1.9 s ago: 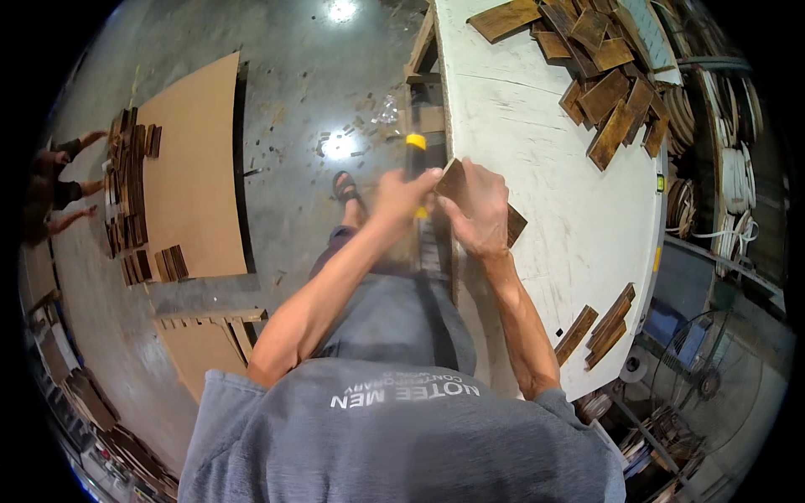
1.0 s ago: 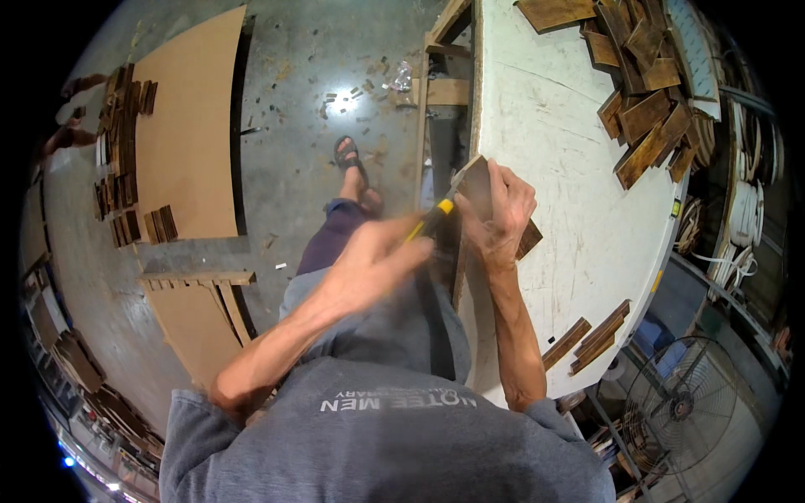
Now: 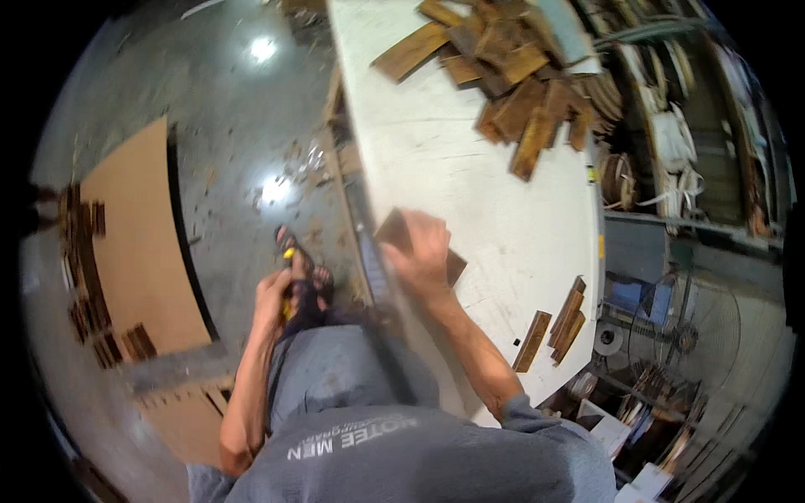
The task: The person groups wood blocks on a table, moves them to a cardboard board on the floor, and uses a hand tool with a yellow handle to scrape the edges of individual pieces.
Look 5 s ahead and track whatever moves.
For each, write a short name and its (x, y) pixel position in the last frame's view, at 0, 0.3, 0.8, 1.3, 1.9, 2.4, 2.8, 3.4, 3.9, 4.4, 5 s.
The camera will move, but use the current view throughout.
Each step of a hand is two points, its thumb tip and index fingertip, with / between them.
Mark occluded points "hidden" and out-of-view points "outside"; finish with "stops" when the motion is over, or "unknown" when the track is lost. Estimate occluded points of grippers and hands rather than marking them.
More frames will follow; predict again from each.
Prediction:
yellow and black utility knife: (288, 277) (244, 312) (239, 320) (262, 245) (243, 275) (284, 280) (304, 283) (283, 279) (288, 271) (333, 239) (341, 232)
dark brown wood block: (420, 248) (449, 244) (449, 244) (449, 244) (449, 244) (449, 244) (449, 244) (449, 244) (449, 244) hidden hidden
brown wood block: (531, 143) (531, 143) (520, 183) (372, 291) (343, 286) (376, 209) (408, 155) (402, 163) (395, 168) (374, 182) (373, 180)
left hand: (291, 271)/(297, 285) (240, 303)/(249, 309) (253, 311)/(250, 307) (291, 232)/(292, 216) (275, 254)/(271, 244) (326, 257)/(312, 260) (316, 264)/(328, 262) (281, 268)/(287, 273) (285, 261)/(301, 262) (331, 238)/(344, 231) (340, 231)/(348, 223)
right hand: (390, 249)/(409, 211) (461, 207)/(489, 184) (502, 214)/(490, 179) (426, 259)/(359, 284) (432, 266)/(360, 267) (402, 230)/(386, 213) (417, 136)/(405, 114) (361, 142)/(368, 125) (365, 187)/(364, 138) (361, 192)/(351, 147) (363, 191)/(352, 146)

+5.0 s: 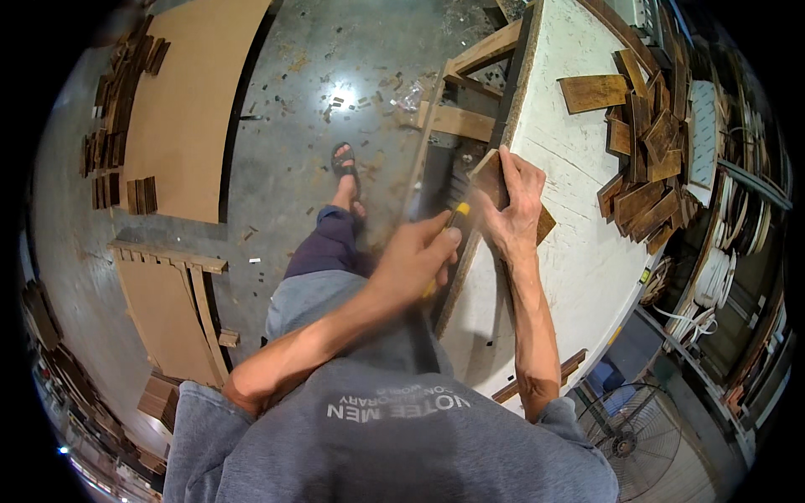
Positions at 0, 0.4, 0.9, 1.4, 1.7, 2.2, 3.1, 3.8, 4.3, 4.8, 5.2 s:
yellow and black utility knife: (450, 228) (451, 223) (401, 214) (330, 238) (342, 242) (322, 239) (357, 299) (338, 329) (355, 335) (455, 198) (438, 222)
brown wood block: (508, 197) (509, 197) (516, 198) (529, 287) (528, 282) (517, 296) stops
golden brown wood block: (594, 93) (594, 93) (594, 93) (594, 93) (594, 93) (594, 93) (436, 258) (473, 243) (447, 302) (506, 200) (502, 198)
left hand: (457, 233)/(457, 219) (455, 222)/(454, 245) (405, 205)/(402, 218) (335, 224)/(339, 230) (347, 229)/(350, 237) (321, 223)/(327, 230) (400, 343)/(410, 273) (387, 353)/(398, 304) (394, 357)/(417, 290) (491, 201)/(478, 210) (442, 232)/(439, 246)
right hand: (483, 193)/(504, 148) (484, 193)/(505, 149) (486, 188)/(509, 147) (508, 273)/(541, 244) (502, 274)/(532, 244) (573, 172)/(581, 134) (509, 351)/(514, 210) (492, 322)/(473, 246) (443, 333)/(436, 260) (501, 230)/(531, 180) (488, 203)/(511, 165)

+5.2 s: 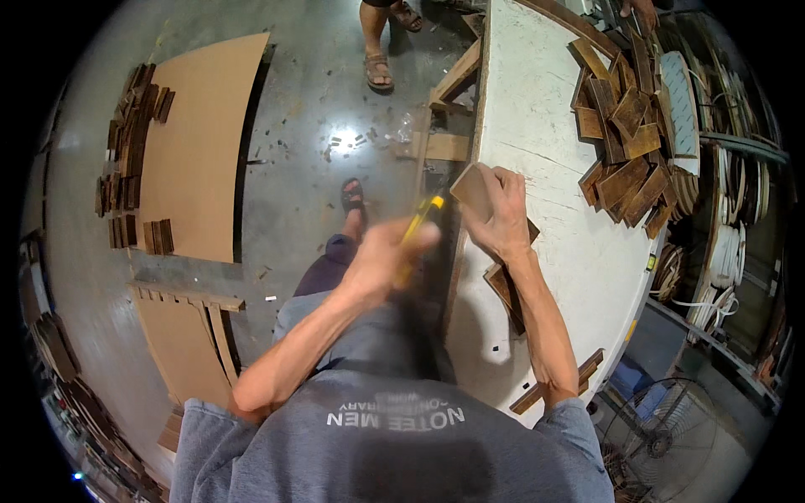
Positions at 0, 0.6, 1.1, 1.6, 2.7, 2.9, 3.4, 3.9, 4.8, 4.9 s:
yellow and black utility knife: (421, 224) (440, 227) (410, 255) (402, 209) (429, 221) (431, 207) (425, 243) (436, 235) (336, 246) (329, 255)
golden brown wood block: (488, 202) (491, 203) (488, 203) (532, 157) (494, 252) (492, 202) (483, 200) (485, 199) (547, 237) (530, 277)
left hand: (425, 232)/(425, 246) (442, 239)/(444, 232) (414, 238)/(419, 247) (412, 193)/(421, 204) (465, 230)/(457, 218) (436, 190)/(443, 205) (427, 242)/(437, 258) (440, 238)/(443, 253) (338, 231)/(342, 241) (330, 240)/(334, 247)
right hand: (471, 206)/(484, 166) (471, 206)/(485, 164) (468, 206)/(481, 165) (585, 198)/(599, 145) (482, 281)/(512, 209) (487, 237)/(510, 184) (476, 219)/(492, 179) (479, 219)/(493, 179) (531, 259)/(555, 219) (528, 288)/(552, 252)

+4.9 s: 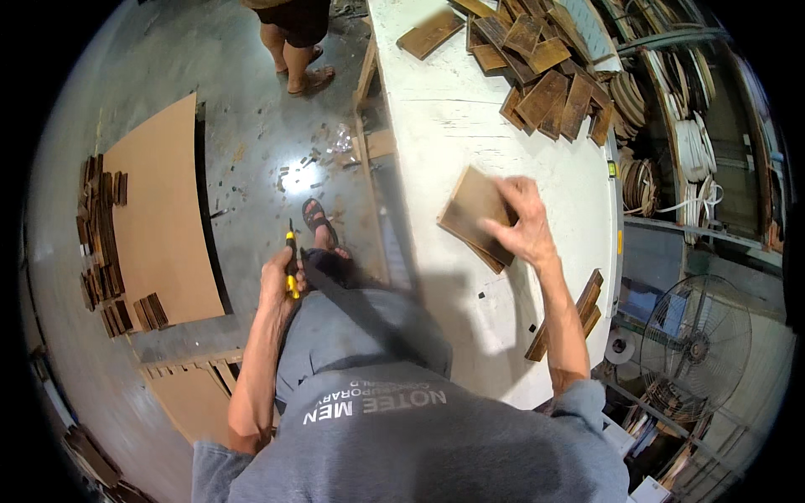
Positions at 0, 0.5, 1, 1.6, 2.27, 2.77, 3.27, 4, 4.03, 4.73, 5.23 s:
yellow and black utility knife: (292, 260) (303, 265) (266, 265) (279, 236) (316, 247) (311, 229) (361, 197) (361, 198) (361, 195) (370, 195) (327, 199)
golden brown wood block: (481, 211) (485, 233) stops
golden brown wood block: (430, 33) (430, 33) (419, 36) (351, 203) (437, 128) (389, 139) (385, 145) (382, 142) (381, 141) (379, 145) (366, 107)
left hand: (288, 246)/(295, 252) (299, 252)/(308, 258) (274, 253)/(277, 257) (316, 241)/(314, 211) (312, 223)/(330, 227) (313, 220)/(324, 224) (363, 198)/(369, 188) (360, 197)/(370, 193) (360, 196)/(371, 193) (372, 194)/(381, 204) (333, 180)/(347, 184)
right hand: (481, 222)/(491, 180) (489, 167)/(486, 128) (403, 64)/(385, 39) (419, 138)/(380, 71) (430, 116)/(424, 86) (394, 157)/(392, 117) (388, 167)/(381, 125) (390, 166)/(381, 123) (390, 166)/(382, 123) (392, 163)/(383, 125) (408, 102)/(427, 45)

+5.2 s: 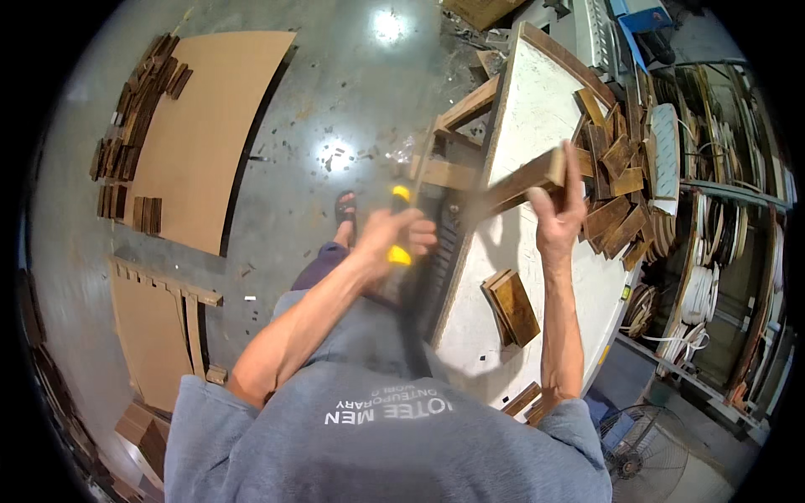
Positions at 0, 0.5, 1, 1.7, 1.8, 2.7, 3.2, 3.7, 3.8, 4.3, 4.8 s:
yellow and black utility knife: (400, 220) (422, 203) (439, 222) (451, 266) (418, 253) (353, 241) (437, 266) (518, 258) (464, 240) (372, 258) (384, 253)
golden brown wood block: (513, 189) (508, 230) (505, 243) (517, 307) stops
brown wood block: (606, 218) (606, 218) (606, 218) (606, 218) (606, 218) (610, 260) (631, 274) (583, 267) (562, 236) (493, 215) (500, 221)
left hand: (416, 207)/(423, 215) (461, 233)/(451, 199) (484, 246)/(474, 209) (477, 267)/(468, 272) (443, 257)/(439, 261) (377, 248)/(378, 241) (467, 274)/(462, 251) (547, 269)/(535, 237) (486, 230)/(484, 222) (380, 241)/(386, 248) (392, 234)/(398, 255)
right hand: (529, 190)/(563, 146) (538, 257)/(547, 221) (527, 267)/(526, 237) (511, 329)/(534, 304) (517, 320)/(538, 297) (606, 266)/(612, 240) (585, 289)/(643, 243) (562, 286)/(606, 240) (552, 261)/(582, 215) (456, 222)/(476, 172) (467, 209)/(461, 185)

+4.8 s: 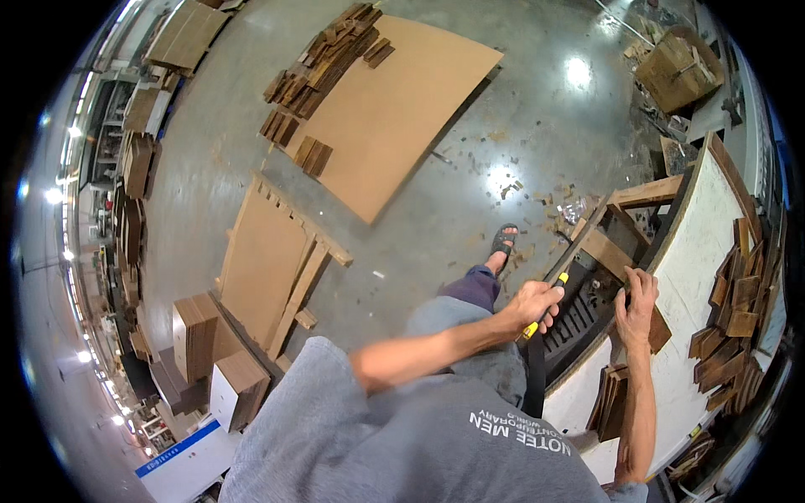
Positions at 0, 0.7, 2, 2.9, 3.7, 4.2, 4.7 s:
yellow and black utility knife: (547, 302) (600, 321) (599, 268) (604, 374) (542, 317) (536, 303) (615, 298)
brown wood block: (645, 317) (636, 308) (686, 283) (692, 402) (626, 407) stops
dark brown wood block: (717, 360) (717, 360) (717, 360) (717, 360) (713, 356) (725, 342) (620, 322)
left hand: (562, 289)/(557, 309) (612, 324)/(608, 318) (610, 248)/(618, 267) (616, 392)/(616, 381) (561, 322)/(556, 326) (556, 309)/(553, 301) (624, 330)/(643, 288)
right hand: (623, 295)/(627, 271) (624, 317)/(648, 285) (712, 324)/(723, 279) (676, 416)/(706, 382) (717, 351)/(722, 342) (737, 320)/(733, 327) (586, 382)/(635, 318)

